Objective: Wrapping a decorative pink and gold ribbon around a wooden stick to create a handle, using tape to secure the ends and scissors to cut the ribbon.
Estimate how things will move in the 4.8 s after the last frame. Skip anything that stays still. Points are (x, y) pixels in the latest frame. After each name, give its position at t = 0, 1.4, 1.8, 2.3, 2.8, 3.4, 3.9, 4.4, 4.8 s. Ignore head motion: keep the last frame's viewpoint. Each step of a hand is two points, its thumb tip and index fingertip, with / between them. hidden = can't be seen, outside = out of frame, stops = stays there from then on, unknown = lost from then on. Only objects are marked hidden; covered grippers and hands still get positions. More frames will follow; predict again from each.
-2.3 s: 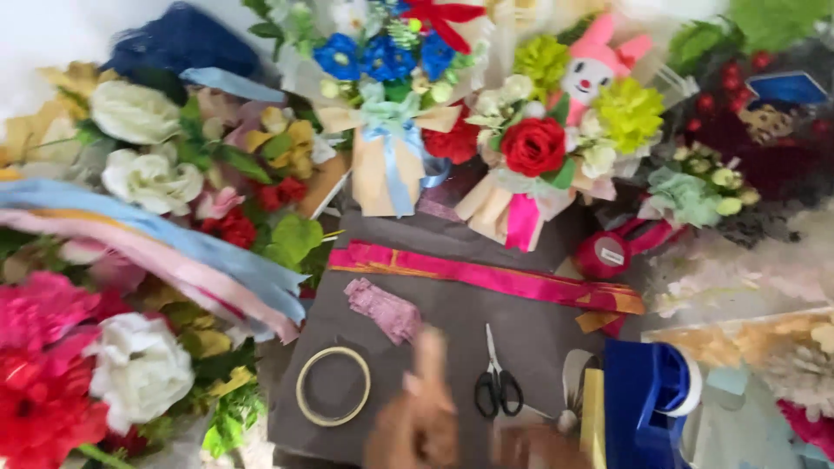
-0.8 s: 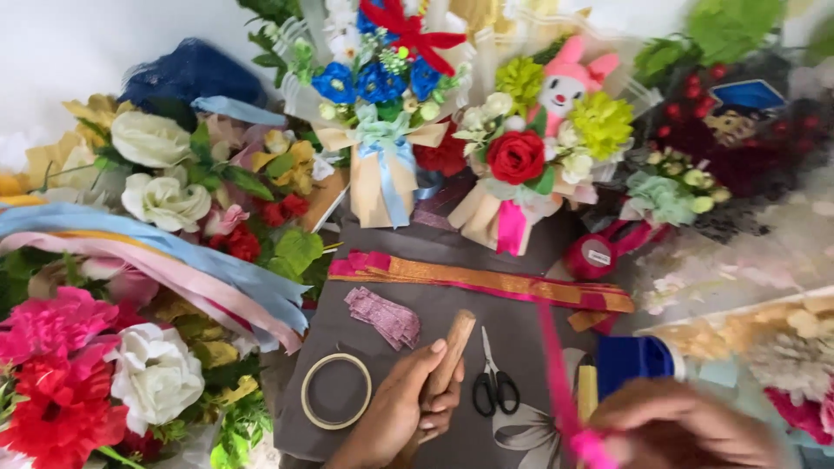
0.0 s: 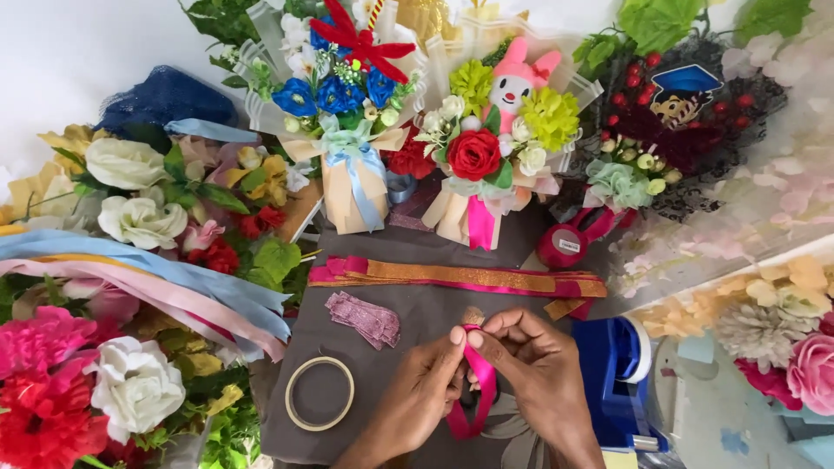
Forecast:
wooden stick: (461, 365) (443, 346) (447, 350) (469, 343) (482, 364) (467, 374) (468, 373) (464, 364) (461, 361)
pink satin ribbon: (483, 384) (473, 382) (476, 384) (486, 391) (501, 398) (499, 398) (501, 403) (493, 403) (489, 400)
small piece of tape: hidden hidden outside outside (544, 377) hidden hidden (490, 340) hidden
left hand: (461, 331)/(462, 379) (449, 335)/(438, 383) (454, 337)/(443, 386) (467, 345)/(478, 357) (495, 362)/(514, 345) (494, 359)/(472, 395) (494, 362)/(471, 393) (484, 361)/(467, 375) (482, 362)/(457, 375)
right hand: (474, 338)/(481, 338) outside outside outside (560, 386)/(557, 379) (499, 354)/(499, 353) (496, 363)/(508, 355) (492, 325)/(500, 339) (482, 343)/(488, 342)

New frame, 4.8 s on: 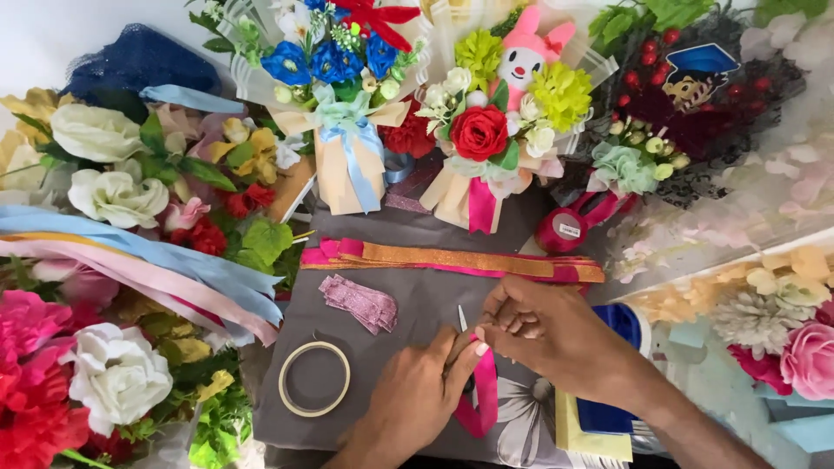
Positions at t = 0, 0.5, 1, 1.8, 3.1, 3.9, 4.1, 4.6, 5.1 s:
pink satin ribbon: (486, 388) (485, 378) (491, 367) (498, 365) (494, 356) stops
left hand: (481, 351)/(454, 363) (470, 324)/(452, 368) (456, 302)/(446, 369) (468, 307)/(465, 377) (459, 300)/(459, 366) (455, 297)/(450, 363) (454, 303)/(445, 370) (470, 305)/(472, 376) (452, 297)/(447, 366)
right hand: (482, 332)/(488, 331) (475, 349)/(474, 342) (473, 339)/(474, 357) (479, 332)/(467, 332) (480, 329)/(472, 343) (477, 333)/(474, 341) (477, 337)/(462, 328) (482, 329)/(473, 333) (479, 331)/(479, 354)

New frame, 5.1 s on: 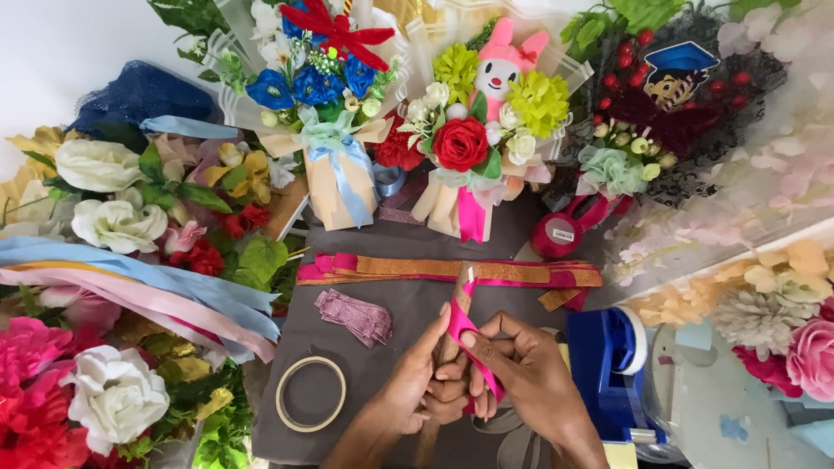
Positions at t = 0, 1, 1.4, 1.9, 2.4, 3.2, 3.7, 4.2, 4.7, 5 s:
wooden stick: (448, 352) (463, 350) (457, 349) (465, 348) (461, 346) (479, 332) (460, 336) (462, 339) (463, 338) (472, 339)
pink satin ribbon: (482, 365) (489, 360) (484, 357) (485, 355) (484, 355) (490, 345) (471, 322) (473, 322) (473, 320) (479, 319)
left hand: (442, 307)/(439, 377) (459, 312)/(450, 373) (451, 314)/(461, 386) (464, 315)/(461, 383) (457, 307)/(455, 373) (470, 316)/(469, 381) (454, 305)/(451, 368) (454, 311)/(455, 375) (455, 307)/(452, 373) (463, 312)/(476, 383)
right hand: (466, 340)/(468, 364) (475, 338)/(475, 360) (469, 336)/(468, 336) (472, 335)/(467, 340) (474, 335)/(473, 358) (479, 333)/(475, 339) (476, 336)/(476, 357) (475, 335)/(479, 358) (473, 336)/(476, 344) (476, 335)/(474, 340)

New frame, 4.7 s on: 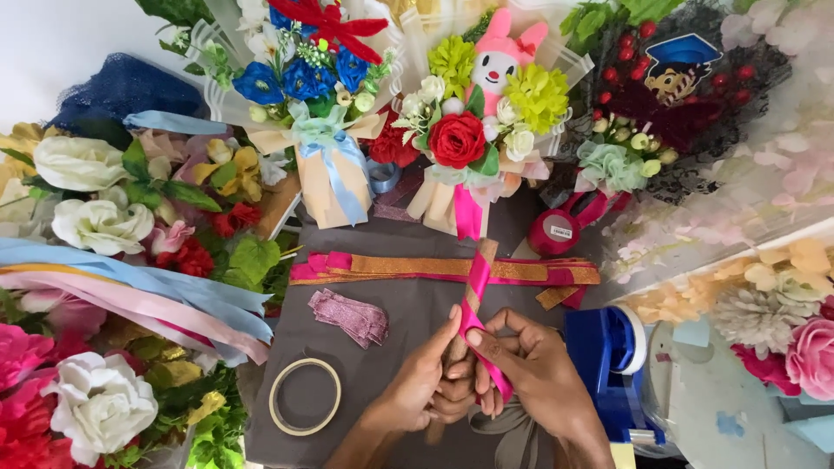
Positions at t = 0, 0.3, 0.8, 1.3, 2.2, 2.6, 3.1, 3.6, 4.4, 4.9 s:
wooden stick: (460, 340) (469, 341) (465, 331) (465, 333) (463, 323) (462, 322) (477, 321) (472, 312) (471, 316) (477, 309)
left hand: (452, 308)/(450, 375) (460, 313)/(473, 386) (453, 307)/(453, 373) (449, 316)/(440, 384) (451, 306)/(455, 372) (446, 306)/(445, 374) (464, 310)/(466, 381) (457, 304)/(471, 376) (458, 310)/(454, 379) (459, 306)/(472, 377)
right hand: (470, 338)/(474, 347) (474, 338)/(472, 343) (476, 333)/(476, 353) (469, 343)/(460, 332) (473, 335)/(471, 353) (471, 335)/(476, 356) (476, 334)/(468, 339) (474, 329)/(469, 341) (470, 339)/(466, 348) (475, 330)/(468, 337)

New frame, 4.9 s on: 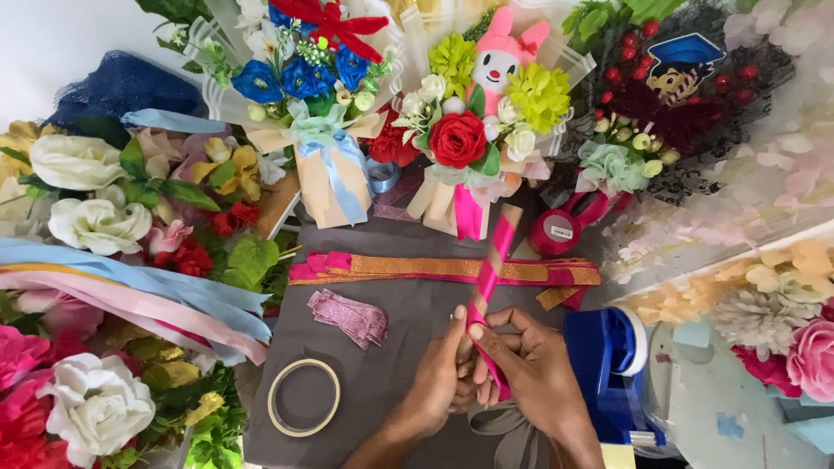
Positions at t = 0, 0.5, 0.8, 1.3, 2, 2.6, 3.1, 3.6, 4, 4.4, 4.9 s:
wooden stick: (477, 310) (464, 302) (469, 307) (476, 303) (465, 294) (480, 297) (464, 287) (470, 291) (475, 284) (464, 278) (469, 283)
pink satin ribbon: (477, 310) (463, 306) (467, 311) (478, 294) (467, 289) (481, 292) (465, 284) (471, 288) (475, 284) (464, 280) (469, 286)
left hand: (459, 307)/(472, 378) (446, 300)/(442, 369) (450, 307)/(442, 375) (457, 305)/(471, 378) (445, 300)/(443, 375) (457, 306)/(474, 378) (446, 297)/(445, 366) (455, 304)/(451, 375) (451, 306)/(475, 380) (442, 296)/(452, 367) (451, 305)/(445, 372)
right hand: (475, 331)/(469, 337) (467, 333)/(468, 352) (467, 340)/(454, 339) (470, 330)/(466, 339) (463, 337)/(459, 328) (467, 332)/(469, 341) (464, 335)/(466, 353) (464, 343)/(456, 344) (463, 333)/(467, 341) (462, 337)/(464, 350) (458, 344)/(451, 347)

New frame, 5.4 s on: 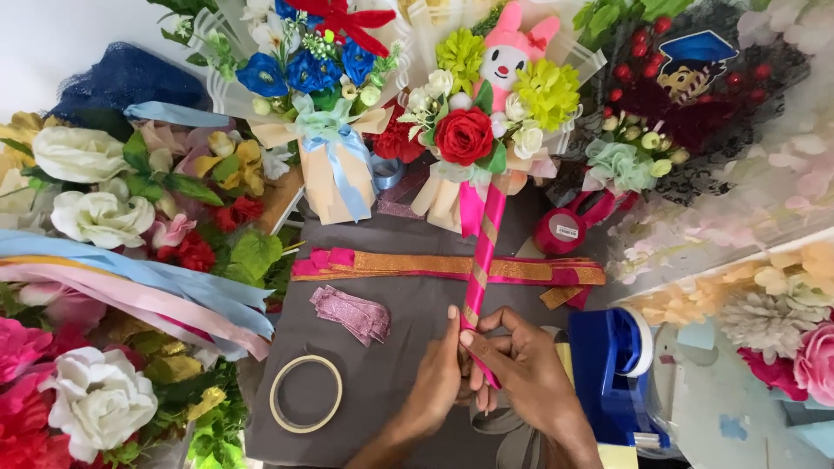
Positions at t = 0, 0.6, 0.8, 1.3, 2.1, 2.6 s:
wooden stick: (478, 279) (465, 266) (471, 271) (479, 273) (468, 265) (468, 280)
pink satin ribbon: (478, 281) (464, 273) (470, 278) (478, 278) (468, 265) (468, 280)
left hand: (454, 308)/(474, 385) (438, 295)/(472, 361) (440, 298)/(453, 371) (454, 306)/(472, 386) (432, 301)/(482, 363) (475, 340)/(472, 348)
right hand: (465, 339)/(470, 344) (463, 339)/(464, 353) (463, 345)/(453, 338) (464, 335)/(466, 341) (455, 344)/(449, 338) (469, 357)/(474, 369)

